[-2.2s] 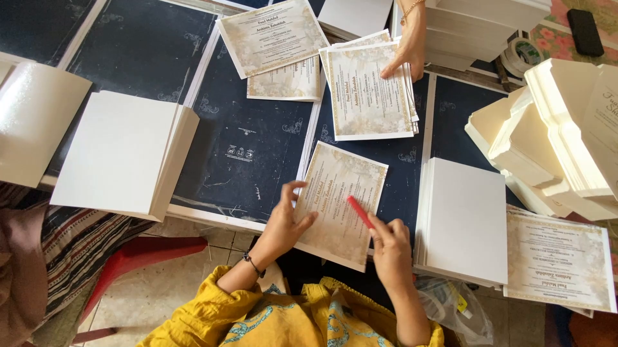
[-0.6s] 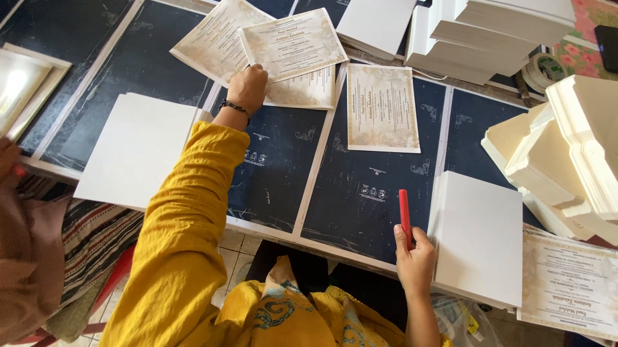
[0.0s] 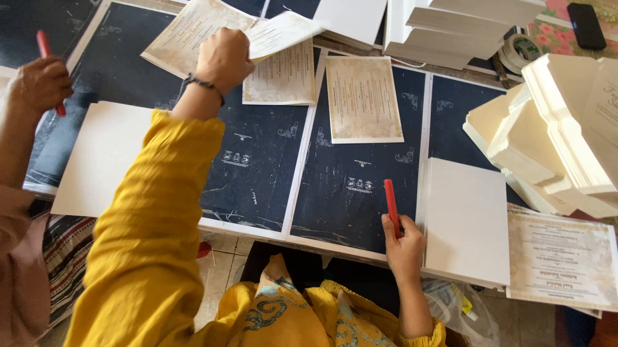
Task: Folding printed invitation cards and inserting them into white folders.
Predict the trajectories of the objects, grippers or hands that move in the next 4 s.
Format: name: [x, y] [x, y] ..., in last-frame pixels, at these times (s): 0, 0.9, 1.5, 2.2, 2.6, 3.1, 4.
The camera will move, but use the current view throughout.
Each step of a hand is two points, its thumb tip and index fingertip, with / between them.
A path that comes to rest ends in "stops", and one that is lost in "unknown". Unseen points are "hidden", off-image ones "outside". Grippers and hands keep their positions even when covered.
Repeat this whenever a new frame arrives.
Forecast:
red folding stick: [392, 208] [396, 223] [524, 233] [539, 245] outside [589, 330] [402, 230]
printed invitation card: [280, 35] [315, 189] [311, 196] [311, 196] [311, 196] [311, 196] [305, 194]
white insert board: hidden hidden [463, 220] [474, 216] outside [584, 264] [352, 202]
left hand: [241, 59]/[242, 63] [232, 215]/[229, 213] [202, 215]/[200, 222] [234, 208]/[231, 205] [217, 188]/[216, 185] [327, 223]/[333, 210] [298, 235]/[301, 218]
right hand: [385, 217]/[387, 223] [387, 247]/[393, 231] [481, 240]/[521, 247] [498, 249]/[527, 267] outside [581, 305]/[609, 307] [379, 230]/[394, 220]

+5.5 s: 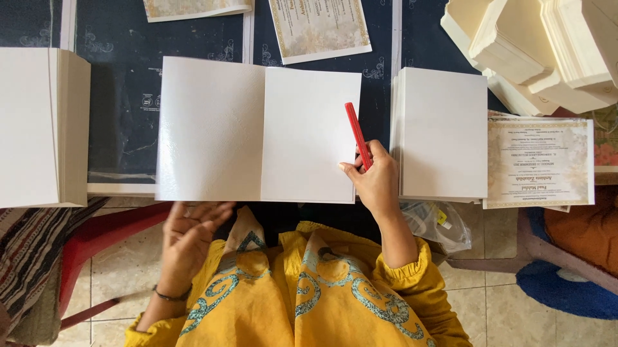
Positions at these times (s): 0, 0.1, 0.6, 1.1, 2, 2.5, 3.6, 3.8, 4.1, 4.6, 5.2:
red folding stick: [359, 138] [354, 137] [348, 150] [306, 154] [314, 82] [324, 92] [371, 151] [371, 151] [373, 157] [371, 158] [361, 156]
printed invitation card: [261, 132] [255, 132] [295, 131] [290, 131] [293, 134] [294, 135] [340, 4] stops
printed invitation card: [196, 8] [196, 8] [196, 8] [196, 8] [196, 8] [196, 8] [196, 8] [196, 8] outside [212, 5] [283, 165]
printed invitation card: hidden hidden hidden outside outside outside outside outside outside outside [155, 56]
white insert board: [310, 135] [305, 135] [342, 148] hidden hidden hidden hidden hidden hidden hidden hidden
left hand: [212, 228]/[197, 185] [209, 213]/[196, 177] [308, 175]/[300, 135] [311, 235]/[334, 208] [297, 209]/[312, 199] [255, 167]/[244, 142] [211, 12]/[220, 4] [145, 17]/outside [154, 22]/[154, 17] [193, 35]/[184, 33] [281, 132]/[284, 131]
right hand: [342, 165]/[358, 154] [337, 165]/[353, 154] [330, 181]/[350, 169] [319, 164]/[300, 148] [329, 97]/[316, 72] [340, 110]/[327, 93] [364, 165]/[359, 162] [364, 164]/[358, 163] [361, 165]/[359, 164] [349, 165]/[353, 163] [341, 160]/[346, 158]

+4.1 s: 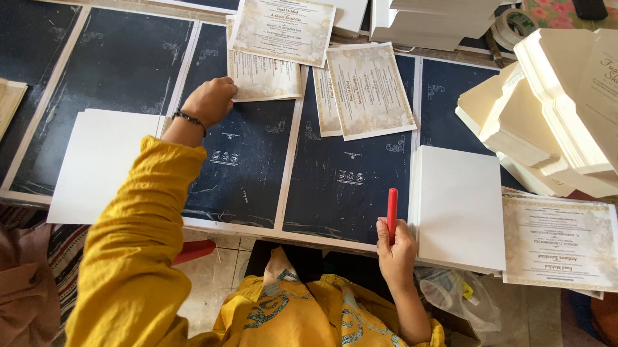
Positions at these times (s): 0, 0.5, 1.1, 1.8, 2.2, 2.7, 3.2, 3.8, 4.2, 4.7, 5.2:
red folding stick: [392, 218] [390, 219] [381, 216] [465, 183] [524, 217] [434, 237] [396, 226] [393, 225] [393, 222] [386, 210] [381, 211]
printed invitation card: [266, 75] [277, 96] [314, 215] [295, 197] [292, 200] [280, 194] [297, 199] stops
printed invitation card: [283, 29] [272, 44] [239, 129] stops
white insert board: hidden hidden hidden [457, 203] [462, 204] [379, 197] [341, 202] stops
left hand: [230, 101]/[230, 98] [256, 113]/[250, 111] [314, 189]/[316, 189] [225, 144]/[222, 126] [272, 207]/[273, 198] [305, 238]/[305, 221] [290, 245]/[292, 225] [290, 246]/[292, 226] [289, 246]/[292, 224] [295, 248]/[303, 233] [244, 265]/[239, 233]
right hand: [380, 224]/[379, 223] [369, 223]/[374, 222] [363, 218]/[367, 216] [437, 199]/[462, 195] [483, 230]/[507, 236] [404, 238]/[419, 228] [371, 226]/[381, 217] [371, 226]/[381, 216] [371, 227]/[382, 218] [365, 230]/[379, 225] [365, 229]/[378, 224]

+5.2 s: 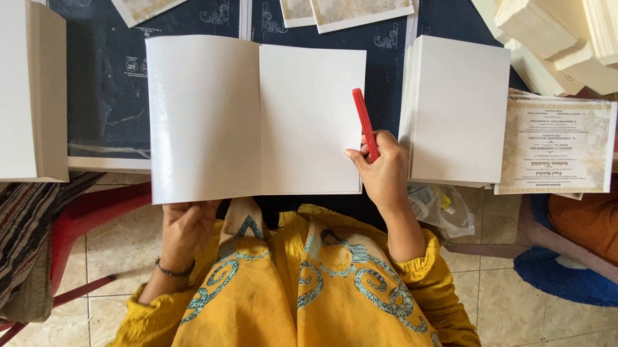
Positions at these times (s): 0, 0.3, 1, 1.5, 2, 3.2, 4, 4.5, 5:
red folding stick: [367, 127] [353, 110] [350, 126] [273, 141] [285, 148] [374, 124] [390, 139] [389, 141] [339, 137]
printed invitation card: [258, 120] [289, 106] [297, 105] [300, 105] [296, 107] [296, 109] outside stops
printed invitation card: [145, 9] [145, 9] [145, 9] [145, 9] [145, 9] [145, 9] outside outside [271, 114]
white insert board: [312, 120] [327, 109] hidden hidden hidden hidden hidden hidden hidden
left hand: [207, 206]/[194, 170] [278, 140]/[268, 86] [317, 169]/[307, 109] [325, 218]/[336, 193] [320, 218]/[339, 202] [269, 122]/[263, 121] [175, 2]/outside outside [315, 140]/[308, 138]
right hand: [348, 150]/[363, 144] [343, 129]/[346, 134] [342, 149]/[355, 140] [264, 144]/[241, 132] [284, 139]/[240, 133] [376, 146]/[381, 120] [387, 147]/[372, 148] [386, 146]/[371, 145] [317, 142]/[318, 136]

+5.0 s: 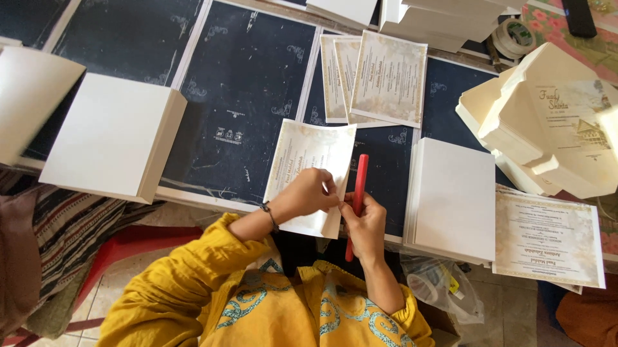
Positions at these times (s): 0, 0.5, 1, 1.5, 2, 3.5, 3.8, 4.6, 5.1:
red folding stick: [358, 200] [392, 189] [513, 209] [527, 230] [406, 205] [382, 186] [378, 183] [315, 221] [317, 200]
printed invitation card: [309, 176] [305, 173] [302, 175] [302, 175] [299, 173] [301, 174] [323, 174] stops
white insert board: hidden [456, 198] [456, 197] [482, 172] [350, 178] [342, 180] [344, 178] hidden hidden
left hand: [339, 200]/[333, 199] [220, 178]/[216, 179] [203, 172]/[203, 169] [275, 186]/[282, 172] [298, 213]/[299, 198] [239, 242]/[237, 214] [322, 191]/[321, 168] [328, 267]/[345, 255] [338, 262]/[354, 248]
right hand: [341, 202]/[342, 198] [380, 213]/[389, 200] [471, 216]/[504, 224] [491, 219]/[513, 226] [378, 204]/[393, 196] [365, 205]/[378, 200] [368, 193]/[367, 201] [314, 220]/[288, 209] [312, 196]/[281, 182]

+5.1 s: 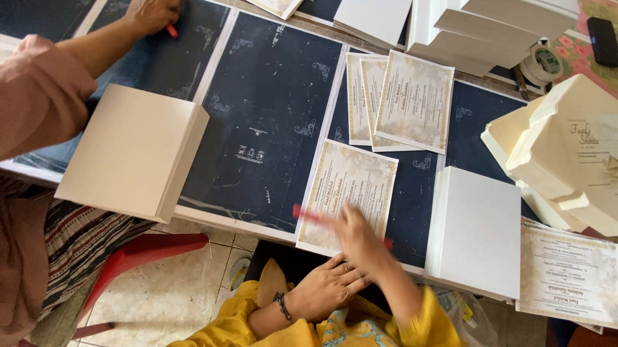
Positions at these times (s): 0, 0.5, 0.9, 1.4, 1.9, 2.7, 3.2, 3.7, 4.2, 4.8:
red folding stick: [340, 226] [354, 218] [372, 171] [389, 226] [414, 228] [378, 222] [381, 222] [395, 237] [392, 254] [388, 252]
printed invitation card: [348, 198] [351, 197] [347, 201] [356, 201] [412, 100] [405, 110] stops
printed invitation card: hidden hidden hidden hidden hidden outside [260, 32] [332, 191] [335, 196] [335, 197]
left hand: [357, 291]/[374, 277] [320, 245]/[328, 246] [312, 224]/[307, 198] [325, 211]/[318, 190] [378, 112]/[376, 91] [256, 47]/[231, 28] [296, 94]/[270, 71] [338, 236]/[338, 230] [365, 256]/[349, 245] [351, 249]/[345, 245]
right hand: [333, 220]/[304, 206] [357, 221]/[329, 198] [381, 182]/[373, 166] [395, 246]/[396, 230] [404, 241]/[405, 231] [366, 223]/[382, 216] [361, 221]/[381, 212] [374, 230]/[367, 221] [363, 244]/[363, 241] [356, 246]/[357, 244]

